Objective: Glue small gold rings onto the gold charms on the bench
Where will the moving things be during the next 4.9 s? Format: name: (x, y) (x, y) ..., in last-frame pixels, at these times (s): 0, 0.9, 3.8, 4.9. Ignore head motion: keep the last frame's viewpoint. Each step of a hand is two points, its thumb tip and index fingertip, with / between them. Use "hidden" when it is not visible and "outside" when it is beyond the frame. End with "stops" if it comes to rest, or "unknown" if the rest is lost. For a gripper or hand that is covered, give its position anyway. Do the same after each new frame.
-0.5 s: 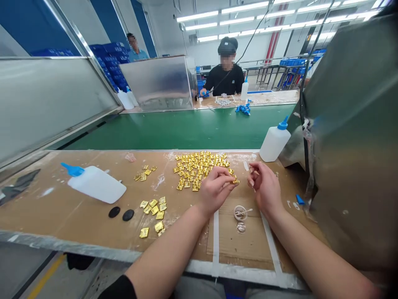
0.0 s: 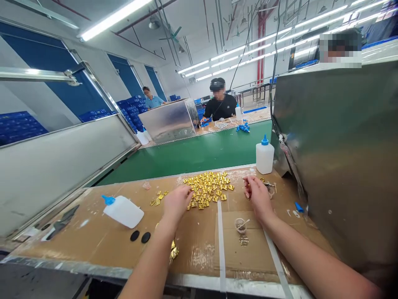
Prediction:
square gold charm: hidden (170, 223) (236, 194) (240, 197)
left hand: (192, 191)/(192, 194) (172, 218)/(168, 221) (238, 198)/(236, 193) (240, 201)/(240, 195)
right hand: (247, 176)/(243, 180) (245, 178)/(242, 181) (236, 190)/(245, 198) (241, 222)/(253, 224)

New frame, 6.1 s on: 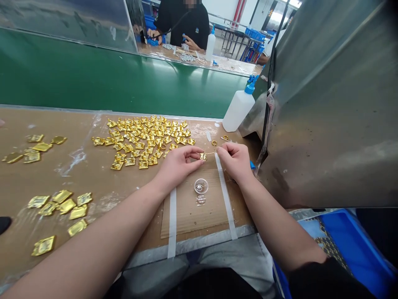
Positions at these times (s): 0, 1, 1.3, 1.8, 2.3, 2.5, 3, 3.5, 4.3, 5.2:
thin glue applicator stick: (211, 153) (205, 180) (203, 183) (207, 180) (212, 154) (212, 154) (211, 155) (212, 157) (206, 179) (211, 157)
right hand: (218, 149)/(229, 160) (207, 178)/(221, 180) (203, 182)/(219, 183) (212, 173)/(228, 175) (218, 150)/(229, 161) (217, 151)/(228, 161) (215, 152)/(226, 162) (218, 154)/(230, 163) (208, 173)/(224, 176) (217, 153)/(227, 162)

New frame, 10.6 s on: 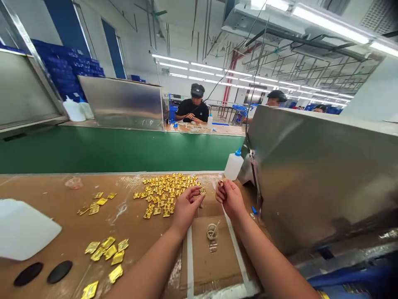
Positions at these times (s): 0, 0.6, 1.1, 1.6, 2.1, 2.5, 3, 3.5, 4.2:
square gold charm: (203, 190) (205, 191) (207, 194) (206, 192) (207, 193) (205, 192) (201, 192) (206, 197) (208, 199)
small gold ring: (221, 183) (216, 192) (218, 195) (215, 192) (215, 190) (212, 192) (212, 190) (210, 195) (210, 198)
left hand: (206, 195)/(201, 188) (206, 197)/(205, 188) (207, 199)/(206, 190) (207, 197)/(205, 189) (207, 197)/(206, 190) (208, 194)/(206, 189) (200, 189)/(204, 186) (205, 193)/(208, 194) (206, 196)/(209, 198)
right hand: (224, 179)/(222, 188) (216, 188)/(217, 197) (218, 188)/(219, 199) (217, 186)/(217, 197) (218, 185)/(216, 193) (214, 187)/(213, 196) (212, 189)/(211, 193) (212, 190)/(213, 200) (209, 193)/(213, 202)

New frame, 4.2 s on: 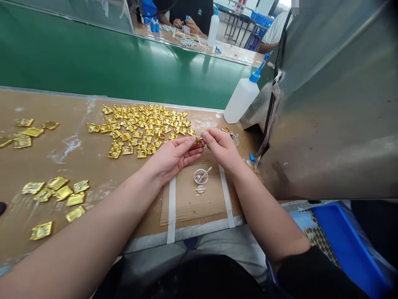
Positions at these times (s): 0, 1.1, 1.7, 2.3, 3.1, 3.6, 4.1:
square gold charm: (198, 141) (197, 142) (198, 141) (195, 135) (195, 132) stops
small gold ring: (201, 140) (198, 141) (199, 139) (196, 134) (198, 130) stops
left hand: (196, 138)/(200, 140) (199, 137)/(202, 140) (196, 135)/(198, 138) (194, 133)/(196, 133) (197, 136)/(189, 130) (193, 129)/(194, 126) (197, 135)/(192, 124)
right hand: (201, 132)/(206, 146) (196, 135)/(203, 148) (200, 129)/(205, 136) (196, 140)/(192, 135) (197, 138)/(193, 139) (198, 139)/(201, 129) (201, 133)/(200, 129)

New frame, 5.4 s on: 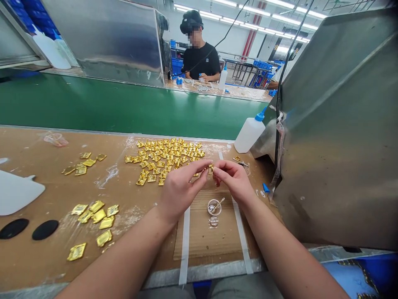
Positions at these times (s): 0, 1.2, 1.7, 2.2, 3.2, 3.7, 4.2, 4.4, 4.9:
left hand: (208, 174)/(214, 162) (208, 174)/(208, 170) (207, 175)/(209, 171) stops

